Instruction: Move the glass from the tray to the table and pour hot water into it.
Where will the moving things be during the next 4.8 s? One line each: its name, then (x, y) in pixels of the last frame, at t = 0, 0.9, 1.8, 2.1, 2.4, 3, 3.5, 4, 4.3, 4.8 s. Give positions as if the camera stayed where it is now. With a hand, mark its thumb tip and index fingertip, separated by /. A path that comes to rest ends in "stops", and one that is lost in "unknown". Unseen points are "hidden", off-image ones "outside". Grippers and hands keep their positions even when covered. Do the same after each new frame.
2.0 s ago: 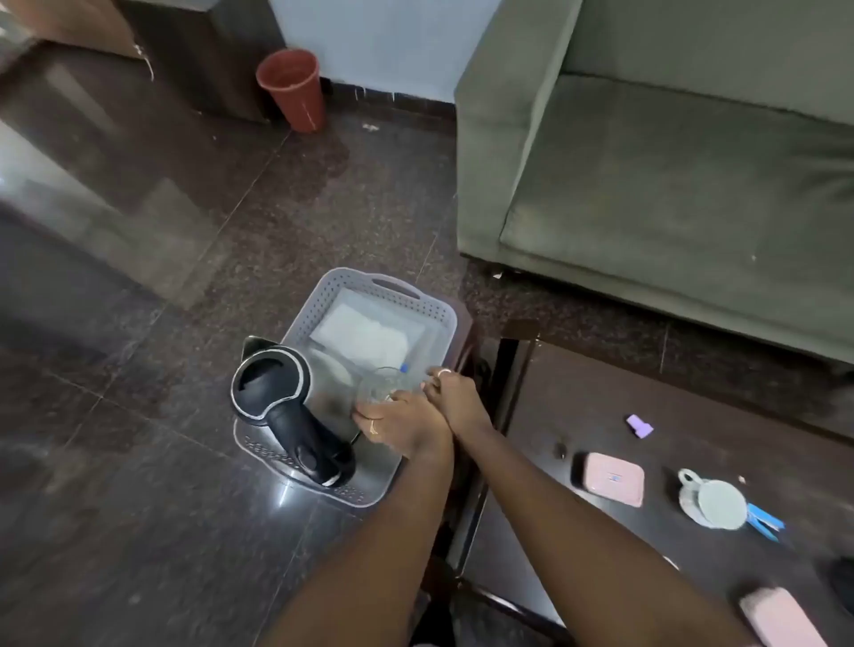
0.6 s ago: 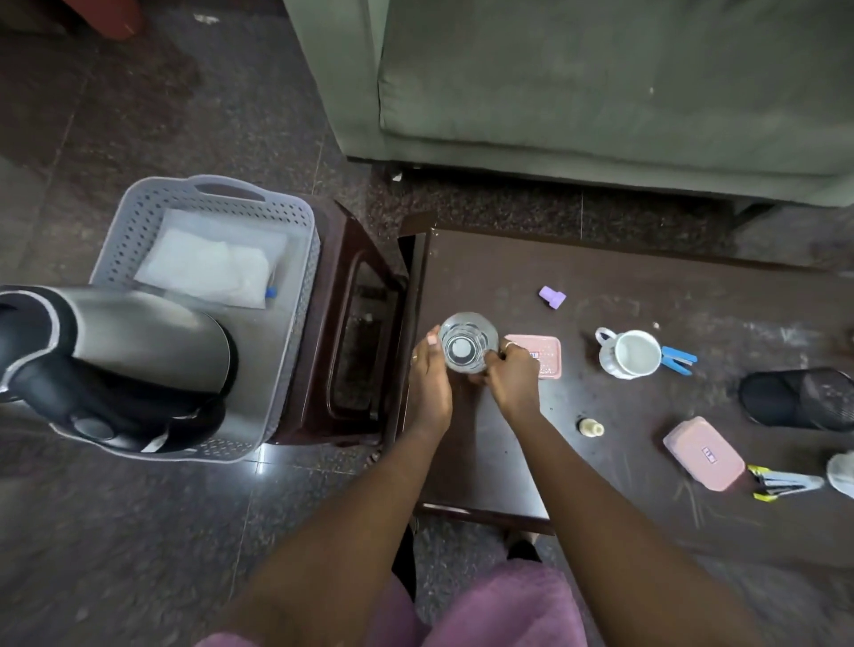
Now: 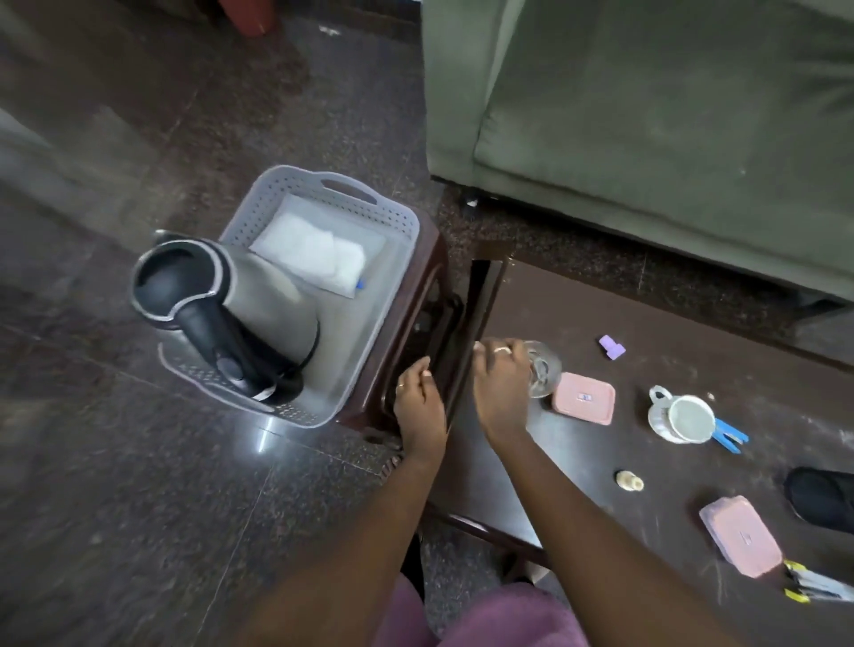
clear drinking glass: (540, 370) (497, 385) (542, 373) (547, 370) (538, 369) stops
steel electric kettle with black handle: (227, 317) (237, 298) (664, 378) (661, 414) (642, 418) (644, 415) (645, 423) (650, 428) (659, 430) (665, 430)
left hand: (422, 373)/(426, 359) (311, 422)/(273, 404) (546, 399)/(495, 336) (559, 392)/(524, 332) (550, 393)/(520, 340) (549, 403)/(513, 344) stops
right hand: (481, 346)/(484, 349) (258, 356)/(270, 348) (718, 403)/(715, 379) (693, 406)/(710, 403) (647, 399)/(671, 389) (633, 385)/(655, 363) (637, 391)/(652, 368) (640, 396)/(659, 370) (649, 395)/(669, 369) (659, 397)/(680, 377)

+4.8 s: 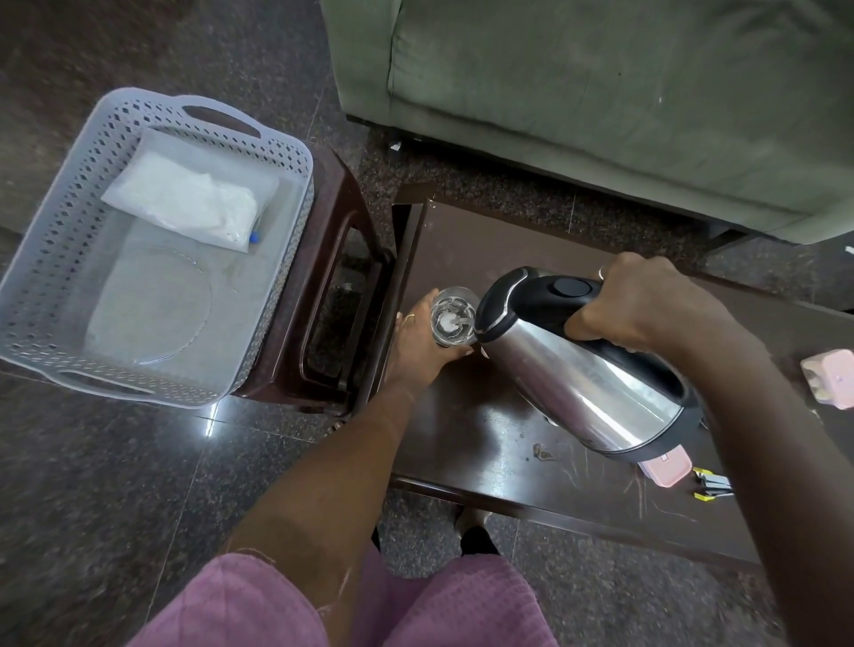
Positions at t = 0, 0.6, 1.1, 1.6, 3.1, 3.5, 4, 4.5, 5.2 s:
steel electric kettle with black handle: (583, 362) (574, 361) (576, 363) (571, 362) (564, 365) (572, 361) (577, 358) (583, 358) (577, 370)
right hand: (574, 328)/(595, 304) (573, 333)/(586, 314) (571, 333)/(582, 314) (568, 330)/(584, 317) (568, 328)/(578, 331) (573, 325)/(583, 325) (579, 318)/(591, 320) (584, 319)/(596, 317) (575, 328)/(587, 327)

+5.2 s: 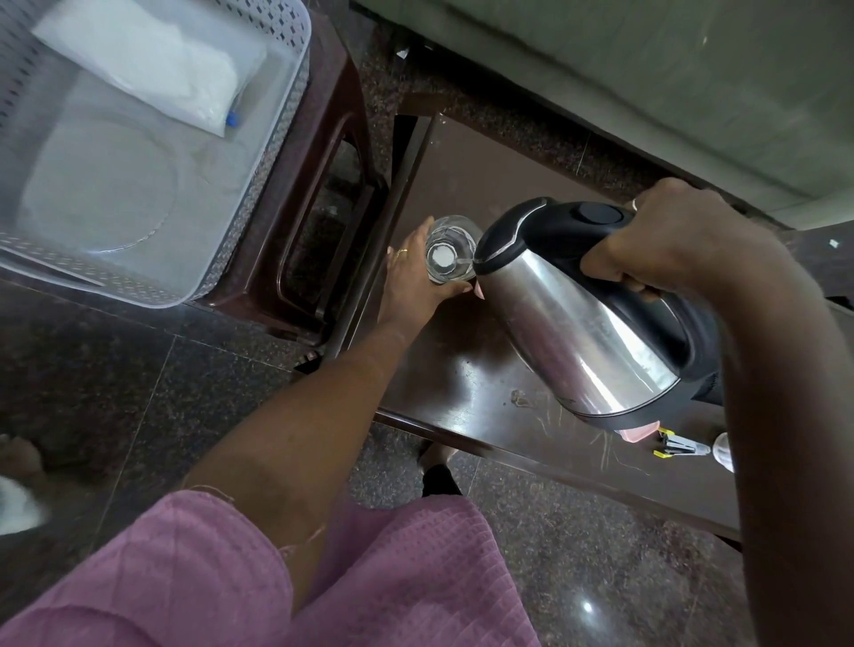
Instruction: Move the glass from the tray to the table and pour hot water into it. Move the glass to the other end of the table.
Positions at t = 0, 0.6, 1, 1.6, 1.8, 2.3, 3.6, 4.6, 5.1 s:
clear drinking glass: (451, 248) (442, 249) (413, 246) (364, 240) (364, 240) (364, 240) (579, 221) (650, 243) (641, 245)
steel electric kettle with black handle: (590, 311) (575, 291) (515, 150) (158, 63) (129, 95) (76, 122) (24, 152) stops
left hand: (473, 282)/(426, 215) (447, 276)/(411, 206) (188, 208)/(131, 151) (45, 274)/outside (53, 279)/outside (46, 242)/outside (538, 234)/(539, 216) (660, 231)/(649, 235) (658, 229)/(653, 244)
right hand: (598, 264)/(611, 265) (645, 327)/(648, 310) (578, 234)/(593, 213) (98, 129)/(111, 123) (59, 153)/(50, 142) (52, 188)/(56, 157) (554, 245)/(592, 180) (652, 255)/(683, 216) (648, 260)/(681, 215)

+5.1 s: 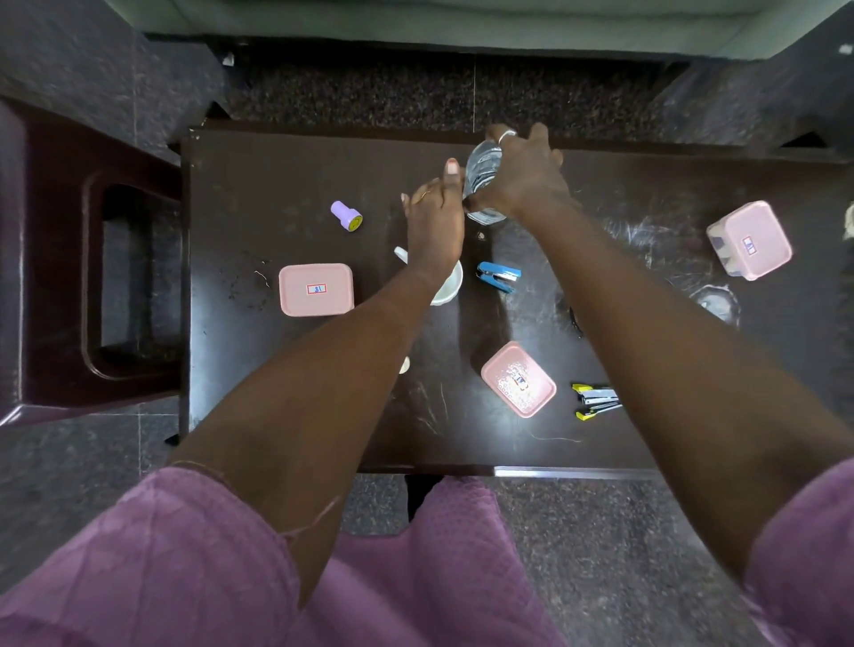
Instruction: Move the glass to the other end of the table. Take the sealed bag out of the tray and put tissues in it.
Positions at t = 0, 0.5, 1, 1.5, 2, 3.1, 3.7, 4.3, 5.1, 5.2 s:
clear drinking glass: (483, 181) (515, 180) stops
clear bag with blue zipper: outside outside outside outside outside (114, 122) (216, 232) (203, 251) (207, 231) (218, 232)
folded white tissues: outside outside outside outside outside hidden (223, 258) (196, 270) (205, 259) (211, 260)
left hand: (445, 168)/(467, 182) (231, 167)/(252, 146) outside outside outside (86, 167)/(84, 137) (147, 225)/(125, 206) (155, 234)/(130, 223) (83, 184)/(103, 210) (172, 192)/(158, 180)
right hand: (461, 206)/(489, 133) (295, 164)/(301, 135) outside outside outside (179, 188)/(145, 74) (253, 182)/(256, 153) (166, 206)/(162, 202) (316, 149)/(278, 128) (307, 149)/(272, 126)

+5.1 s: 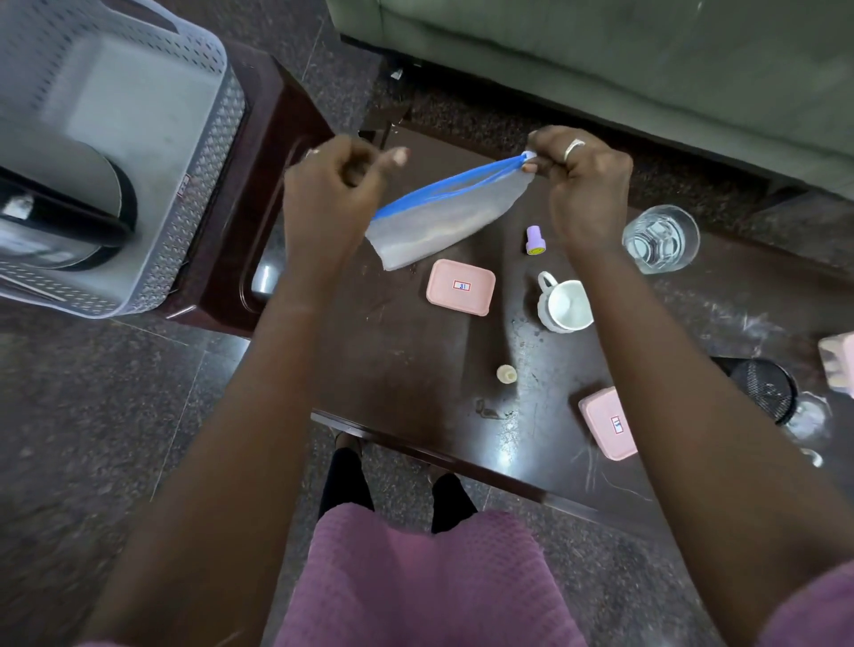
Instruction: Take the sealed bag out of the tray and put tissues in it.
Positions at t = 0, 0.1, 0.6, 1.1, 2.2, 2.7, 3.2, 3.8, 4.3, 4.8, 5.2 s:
clear bag with blue zipper: (447, 211) (451, 215) (453, 213) (457, 189) (477, 235) (493, 218) (475, 170) (492, 160) (484, 169) (481, 191) (493, 177)
folded white tissues: (440, 232) (440, 235) (442, 242) (450, 192) hidden hidden (461, 193) (470, 179) (472, 184) (472, 189) (456, 213)
left hand: (397, 149)/(380, 171) (450, 174)/(422, 161) (461, 181)/(457, 189) (429, 126)/(424, 147) (462, 186)/(465, 176) (457, 175)/(460, 166) (439, 142)/(441, 138) (462, 131)/(463, 126) (460, 141)/(459, 137) (478, 166)/(476, 142) (448, 182)/(461, 162)
right hand: (555, 173)/(531, 149) (548, 171)/(526, 146) (490, 200)/(476, 175) (503, 234)/(495, 240) (438, 206)/(427, 210) (432, 204)/(423, 198) (606, 86)/(600, 77) (551, 163)/(552, 158) (538, 132)/(518, 143) (474, 132)/(496, 130) (467, 202)/(451, 207)

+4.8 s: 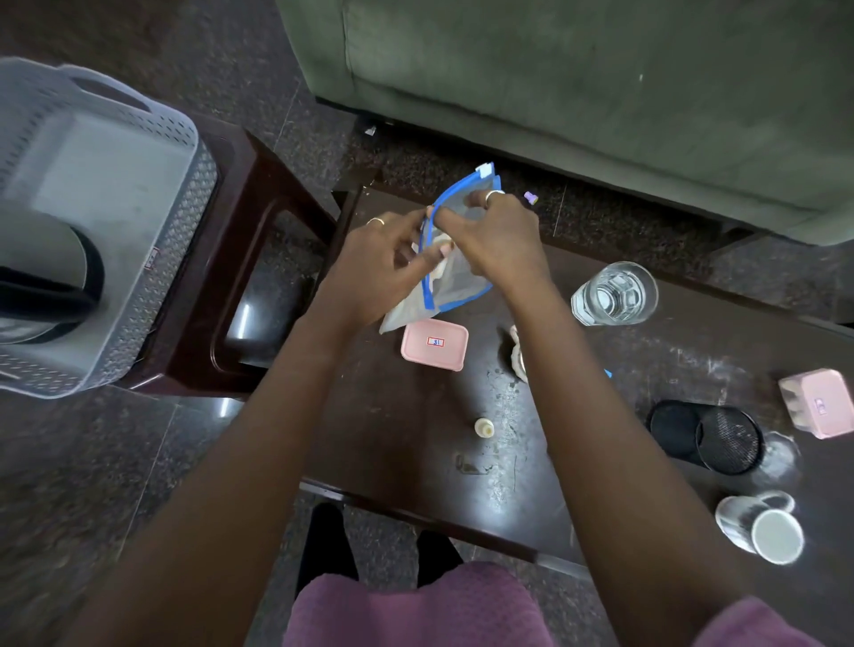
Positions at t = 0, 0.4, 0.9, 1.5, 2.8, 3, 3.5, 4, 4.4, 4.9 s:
clear bag with blue zipper: (447, 260) (459, 245) (459, 247) (467, 248) (564, 262) (585, 274) (622, 283) (632, 295) stops
folded white tissues: (438, 260) (426, 275) (424, 269) (434, 273) (662, 308) (722, 337) (743, 453) (721, 430) (710, 428) (696, 431)
left hand: (442, 241)/(439, 215) (415, 251)/(428, 231) (405, 243)/(419, 221) (417, 245)/(427, 228) (528, 238)/(541, 226) (546, 253)/(560, 243) (579, 270)/(585, 262) (586, 291)/(593, 279) (585, 290)/(592, 281) (579, 293)/(586, 282)
right hand: (437, 208)/(459, 201) (436, 265)/(421, 270) (443, 258)/(431, 269) (461, 236)/(443, 245) (722, 289)/(712, 300) (734, 342)/(769, 337) (770, 448)/(778, 429) (738, 425)/(747, 409) (732, 431)/(737, 421) (730, 437)/(744, 420)

